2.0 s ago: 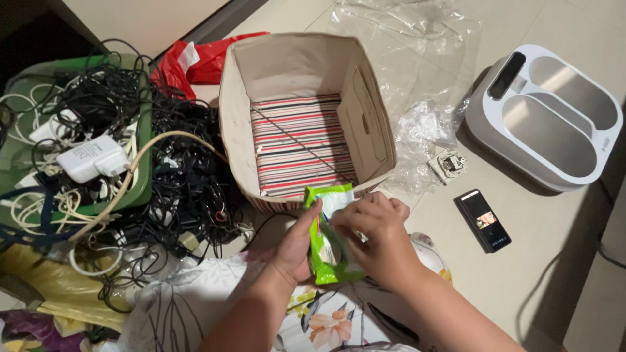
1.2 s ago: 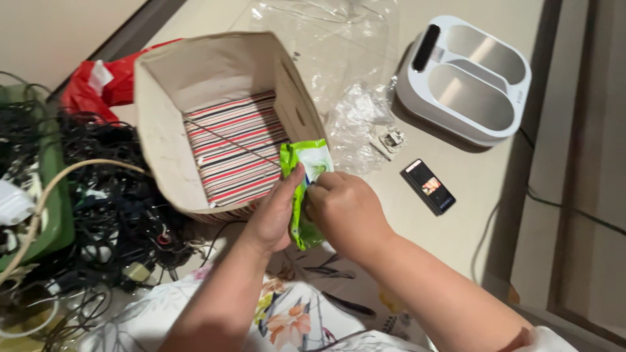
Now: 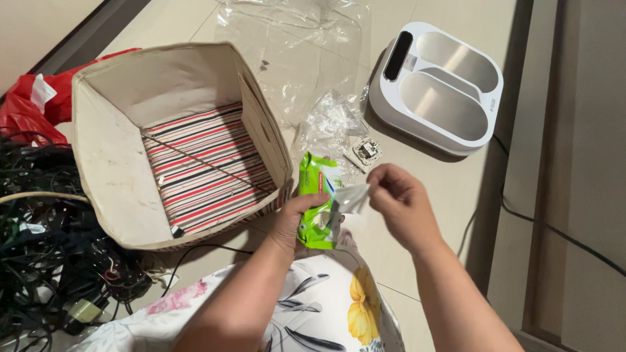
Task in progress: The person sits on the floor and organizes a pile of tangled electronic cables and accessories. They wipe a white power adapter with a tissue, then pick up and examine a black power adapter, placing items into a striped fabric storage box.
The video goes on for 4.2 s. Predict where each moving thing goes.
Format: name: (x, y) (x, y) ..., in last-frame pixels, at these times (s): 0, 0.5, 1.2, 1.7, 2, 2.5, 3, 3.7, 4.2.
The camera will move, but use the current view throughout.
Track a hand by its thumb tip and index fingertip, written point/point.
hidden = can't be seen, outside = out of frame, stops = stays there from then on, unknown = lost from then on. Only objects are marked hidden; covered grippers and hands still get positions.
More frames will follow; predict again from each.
green wet wipes pack: (319, 202) (361, 217) (354, 216) stops
white wet wipe: (353, 198) (402, 171) (247, 195) (219, 211) (220, 234) (222, 235) (226, 206) (238, 208) (265, 175)
striped fabric storage box: (183, 149) (183, 149) (183, 149) (183, 149) (183, 149) (183, 149) (183, 149) (186, 147) (202, 147)
left hand: (325, 196)/(334, 197) (365, 210)/(361, 208) (244, 199)/(259, 192) (214, 221)/(220, 213) (202, 217)/(216, 217) (202, 221)/(204, 212) (214, 228)/(206, 225) (126, 185)/(68, 176) (104, 187)/(109, 196)
right hand: (370, 190)/(370, 190) (427, 166)/(416, 172) (281, 215)/(277, 196) (241, 205)/(240, 204) (232, 238)/(229, 218) (234, 214)/(228, 216) (234, 217)/(238, 222) (265, 183)/(257, 185) (260, 178)/(268, 151)

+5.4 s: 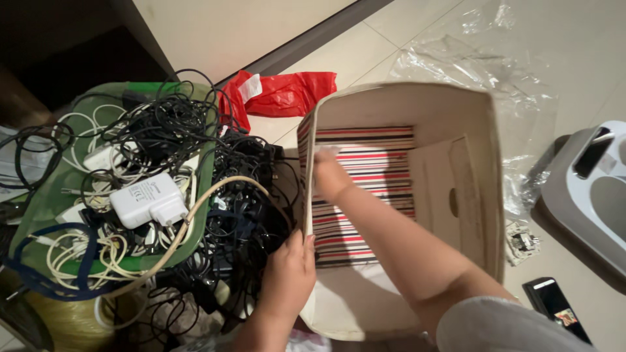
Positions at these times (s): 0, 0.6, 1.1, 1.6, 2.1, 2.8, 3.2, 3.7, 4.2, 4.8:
white wet wipe: (326, 154) (337, 229) (366, 203) (331, 177) (343, 112) (342, 150) (333, 191) (434, 183) hidden hidden
striped fabric storage box: (401, 210) (414, 209) (421, 197) (417, 200) (417, 195) (405, 185) (395, 186) (374, 193) (352, 234) outside
cream invitation envelope: (445, 200) (445, 200) (445, 200) (445, 200) (445, 200) (445, 200) (445, 200) (414, 204) (181, 194) hidden
left hand: (313, 239)/(308, 240) (308, 229)/(304, 231) (300, 203)/(291, 182) (293, 204)/(285, 180) (293, 204)/(285, 184) (297, 203)/(292, 179) (296, 206)/(288, 183) (294, 205)/(287, 178) (296, 206)/(295, 188) outside
right hand: (311, 174)/(305, 161) (344, 227)/(336, 224) (369, 194)/(370, 189) (315, 193)/(309, 187) (347, 115)/(344, 100) (350, 143)/(348, 138) (342, 203)/(330, 195) (434, 190)/(446, 186) (331, 200)/(308, 183) outside

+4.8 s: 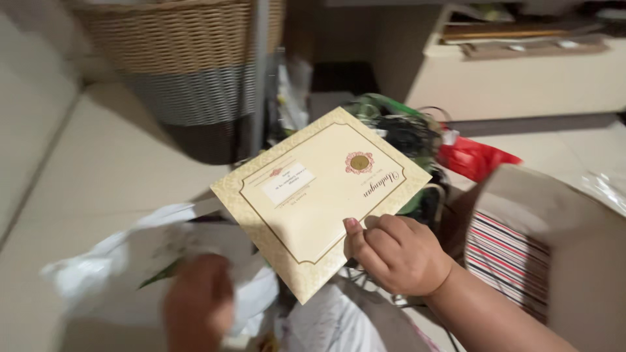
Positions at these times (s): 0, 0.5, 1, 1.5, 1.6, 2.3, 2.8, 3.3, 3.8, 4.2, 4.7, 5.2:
white wet wipe: hidden (235, 183) (232, 233) (246, 253) (250, 257) (569, 319) (516, 236) (456, 243) (484, 192) (512, 213) (492, 258) (513, 244)
striped fabric storage box: (548, 259) (548, 259) (548, 259) (548, 259) (548, 259) (589, 258) (578, 255) (575, 252) (577, 251) (565, 249) (558, 248) (557, 246)
cream invitation envelope: (321, 196) (41, 165) (135, 231) (208, 225) (216, 228) hidden hidden hidden hidden hidden hidden hidden
white plastic trash bag: (156, 274) (222, 264) (210, 280) (210, 290) (210, 290) hidden hidden hidden hidden hidden hidden hidden
left hand: (223, 272)/(224, 263) (138, 260)/(126, 255) (114, 284)/(120, 265) (178, 223)/(156, 189) (223, 216)/(213, 179) (485, 232)/(459, 192) (457, 240)/(451, 221) (453, 241)/(449, 221) (459, 246)/(455, 226) (455, 248)/(454, 229) (457, 251)/(455, 229) (459, 252)/(457, 230)
right hand: (355, 227)/(352, 223) (230, 183)/(224, 169) (229, 229)/(222, 219) (233, 263)/(245, 243) (235, 274)/(251, 249) (569, 307)/(570, 303) (517, 231)/(518, 225) (450, 252)/(445, 248) (470, 208)/(465, 203) (516, 231)/(513, 230) (491, 275)/(490, 270) (513, 266)/(512, 265)

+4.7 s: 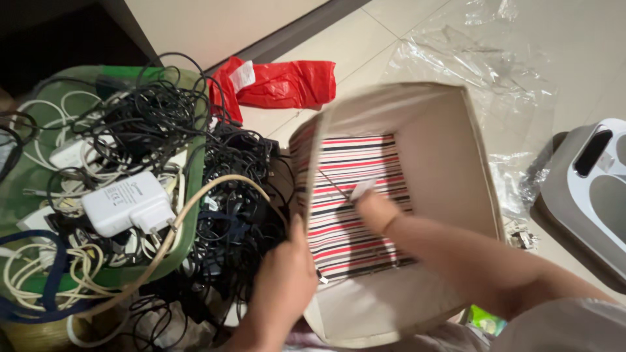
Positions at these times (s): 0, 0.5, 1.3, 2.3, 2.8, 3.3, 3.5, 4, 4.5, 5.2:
white wet wipe: (362, 190) (372, 168) hidden hidden (415, 132) (392, 172) (413, 126) (407, 223) (398, 170) (329, 209)
striped fabric storage box: (396, 213) (399, 209) (431, 194) (415, 192) (422, 191) (416, 186) (419, 187) (418, 197) (420, 192) (423, 188)
left hand: (306, 251)/(296, 217) (310, 249)/(299, 217) (314, 231)/(312, 203) (309, 224)/(303, 193) (311, 226)/(304, 195) (309, 230)/(302, 197) (312, 231)/(305, 197) (312, 234)/(309, 200) stops
right hand: (367, 207)/(365, 202) (380, 190)/(380, 189) (351, 188)/(343, 180) (325, 244)/(314, 241) (429, 133)/(425, 124) (411, 180)/(411, 179) (426, 124)/(428, 121) (413, 213)/(414, 210) (412, 186)/(404, 180) (326, 234)/(317, 228)

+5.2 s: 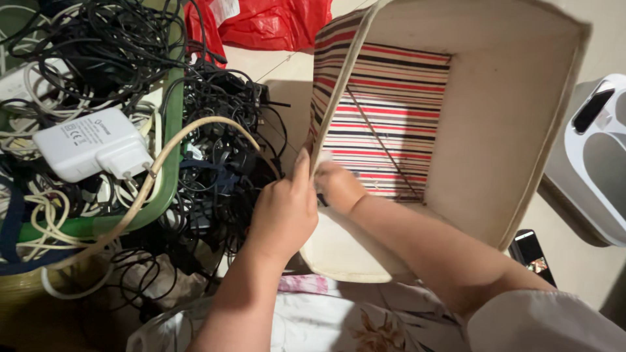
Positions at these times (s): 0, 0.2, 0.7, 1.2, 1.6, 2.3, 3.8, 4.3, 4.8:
white wet wipe: (324, 159) (327, 167) (335, 185) (343, 161) (333, 188) hidden hidden hidden hidden
striped fabric storage box: (435, 135) (434, 134) (454, 135) (407, 132) (413, 130) (416, 126) (407, 136) (413, 135) (419, 130)
left hand: (310, 185)/(304, 149) (311, 185)/(304, 149) (307, 186)/(298, 152) (277, 175)/(270, 137) (280, 177)/(274, 136) (290, 179)/(281, 137) (285, 180)/(279, 137) (289, 178)/(282, 138) (292, 178)/(283, 138)
right hand: (320, 186)/(311, 180) (311, 202)/(304, 196) (346, 204)/(340, 198) (360, 167)/(346, 160) (345, 197)/(337, 191) (312, 205)/(300, 199) (382, 188)/(394, 180) (380, 191)/(380, 190) (280, 197)/(285, 191)

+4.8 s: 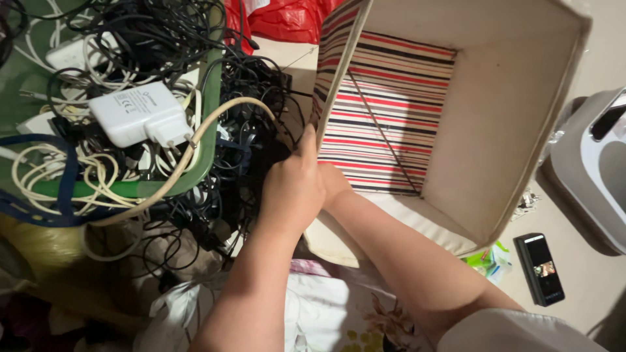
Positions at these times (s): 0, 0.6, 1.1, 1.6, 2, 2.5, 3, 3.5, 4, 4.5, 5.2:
white wet wipe: hidden hidden (336, 192) (393, 175) (403, 180) (393, 188) outside hidden hidden hidden hidden
striped fabric storage box: (442, 122) (426, 123) (413, 128) (433, 137) stops
small black plastic piece: hidden hidden (346, 200) (394, 184) (399, 191) (407, 200) hidden hidden hidden hidden hidden
left hand: (314, 163)/(308, 124) (311, 160)/(301, 123) (315, 150)/(295, 119) (369, 174)/(382, 149) (397, 197)/(390, 159) (384, 177)/(390, 169) outside outside (389, 249)/(388, 208) (473, 208)/(483, 185) (527, 267)/(540, 254)
right hand: (296, 184)/(301, 179) (303, 201)/(300, 192) (348, 189)/(335, 185) (400, 170)/(383, 161) (416, 182)/(411, 159) (417, 200)/(410, 189) (402, 208)/(392, 169) (238, 300)/(207, 242) (553, 189)/(560, 158) (530, 270)/(526, 259) (485, 275)/(490, 276)

